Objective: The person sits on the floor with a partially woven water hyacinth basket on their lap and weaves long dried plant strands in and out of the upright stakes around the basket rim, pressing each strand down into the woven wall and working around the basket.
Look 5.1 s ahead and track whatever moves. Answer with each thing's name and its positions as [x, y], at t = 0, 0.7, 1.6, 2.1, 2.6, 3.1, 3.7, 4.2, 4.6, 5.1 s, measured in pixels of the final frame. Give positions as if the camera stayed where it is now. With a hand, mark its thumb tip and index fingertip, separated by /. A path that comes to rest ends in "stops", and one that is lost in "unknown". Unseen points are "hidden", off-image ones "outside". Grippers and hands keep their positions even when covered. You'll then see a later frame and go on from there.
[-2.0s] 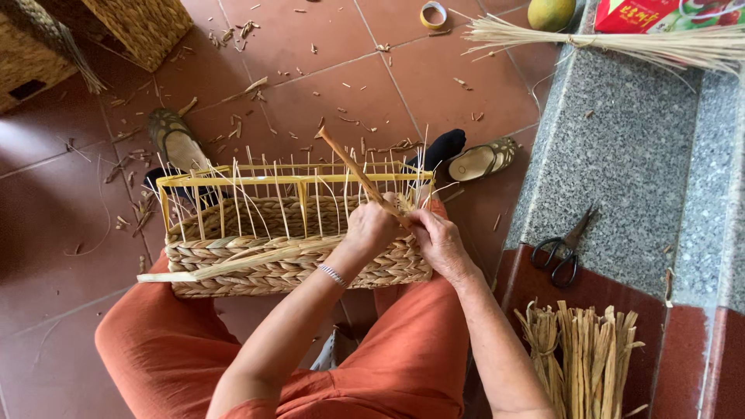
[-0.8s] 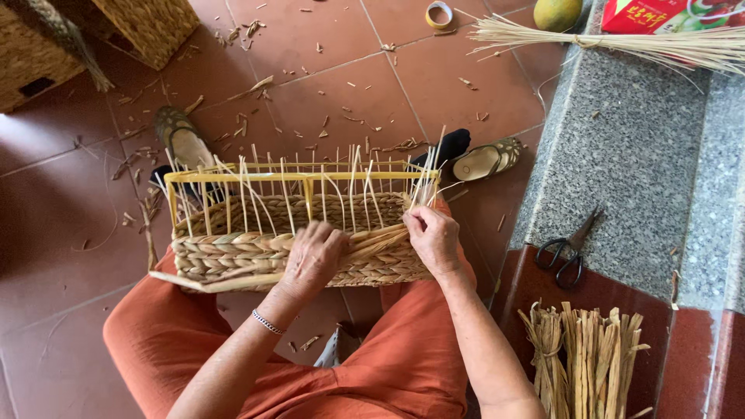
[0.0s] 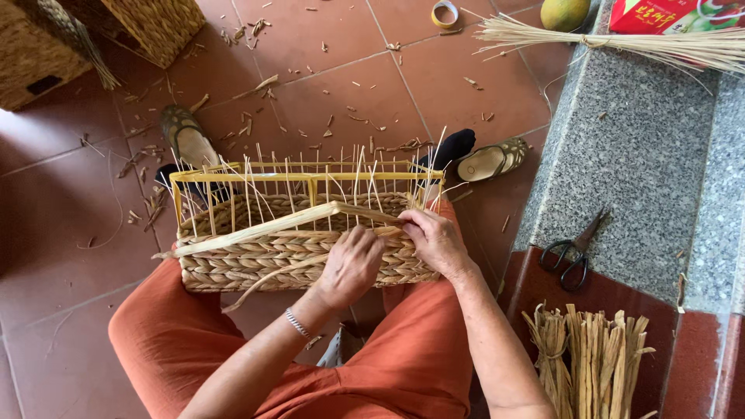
long pale water hyacinth strand: [285, 222] [278, 222] [254, 260] [261, 242] [259, 243] [253, 261] [237, 301] [234, 306] [228, 298] [240, 248]
shorter tan water hyacinth strand: [300, 265] [318, 299] [335, 289] [337, 255] [295, 188] [296, 180] [305, 216] [292, 264] [287, 240] [284, 250]
left hand: [374, 245]/[381, 230] [397, 247]/[402, 244] [323, 241]/[318, 244] [346, 258]/[342, 252] [344, 234]/[362, 221] [361, 211]/[371, 203] [340, 243]/[343, 218] [322, 242]/[320, 245] [295, 252]/[299, 234] [315, 249]/[316, 241]
right hand: [405, 226]/[402, 217] [396, 221]/[394, 216] [396, 215]/[401, 214] [387, 213]/[383, 214] [385, 224]/[386, 219] [388, 223]/[388, 213] [375, 231]/[373, 225] [374, 216]/[381, 216] [369, 211]/[366, 206] [363, 228]/[359, 219]

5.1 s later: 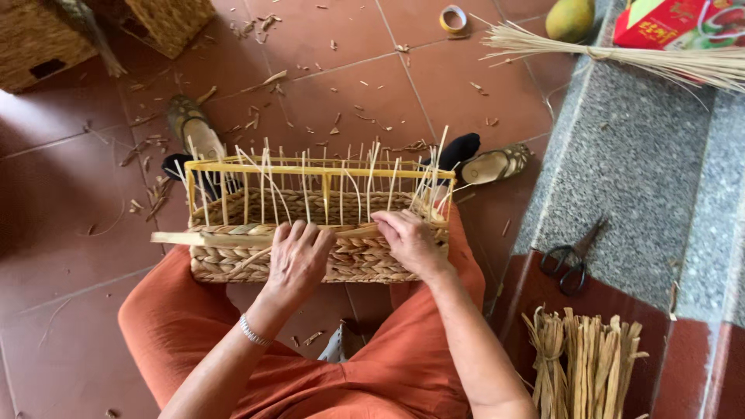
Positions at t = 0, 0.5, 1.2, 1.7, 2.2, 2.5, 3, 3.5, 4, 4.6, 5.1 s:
long pale water hyacinth strand: [254, 240] [273, 204] [235, 198] [232, 234] [204, 244] [228, 246] [211, 243] [226, 261] [223, 267] [223, 267] [217, 273]
shorter tan water hyacinth strand: [297, 243] [282, 253] [308, 328] [326, 296] [319, 295] [312, 264] [313, 188] [349, 206] [312, 214] [286, 243] [279, 237]
left hand: [328, 243]/[330, 236] [371, 214]/[366, 206] [363, 243]/[365, 234] [306, 234]/[305, 234] [334, 256]/[318, 232] [327, 256]/[327, 245] [335, 234]/[342, 216] [352, 207]/[356, 207] [337, 247]/[341, 221] [306, 229]/[307, 230] [310, 271]/[312, 252]
right hand: [375, 224]/[372, 215] [390, 225]/[384, 218] [369, 217]/[369, 213] [370, 215]/[375, 217] [365, 209]/[369, 203] [359, 216]/[352, 210] [363, 222]/[363, 218] [371, 221]/[365, 216] [357, 222]/[356, 219] [353, 210]/[356, 208] [346, 213]/[340, 212]

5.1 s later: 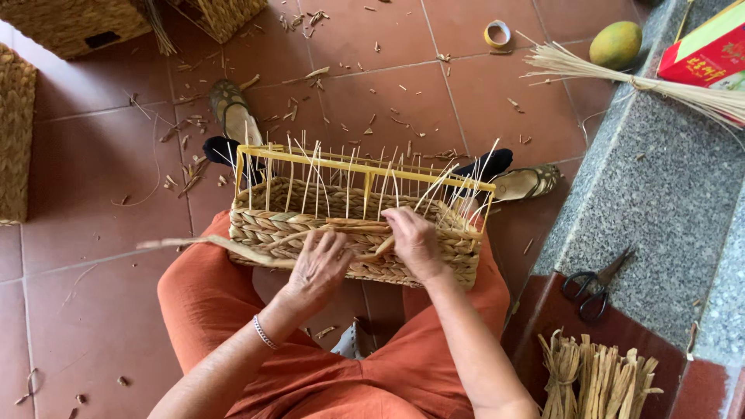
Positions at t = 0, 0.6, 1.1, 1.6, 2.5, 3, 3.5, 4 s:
long pale water hyacinth strand: [258, 257] [276, 163] [299, 136] [268, 171] [213, 245] [211, 248] [177, 263] [173, 275]
shorter tan water hyacinth strand: [320, 229] [315, 237] [318, 258] [331, 257] [331, 247] [349, 169] [376, 169] [371, 190]
left hand: [346, 266]/[350, 248] [372, 227]/[374, 217] [364, 209]/[376, 216] [319, 217]/[329, 204] [309, 264]/[319, 245] [357, 225]/[366, 213] [368, 196]/[376, 203] [351, 207]/[349, 187]
right hand: [387, 214]/[382, 212] [396, 227]/[394, 220] [389, 219]/[387, 215] [382, 221]/[381, 218] [366, 219]/[361, 213] [368, 209]/[376, 208] [367, 206]/[363, 204] [367, 221]/[367, 201]

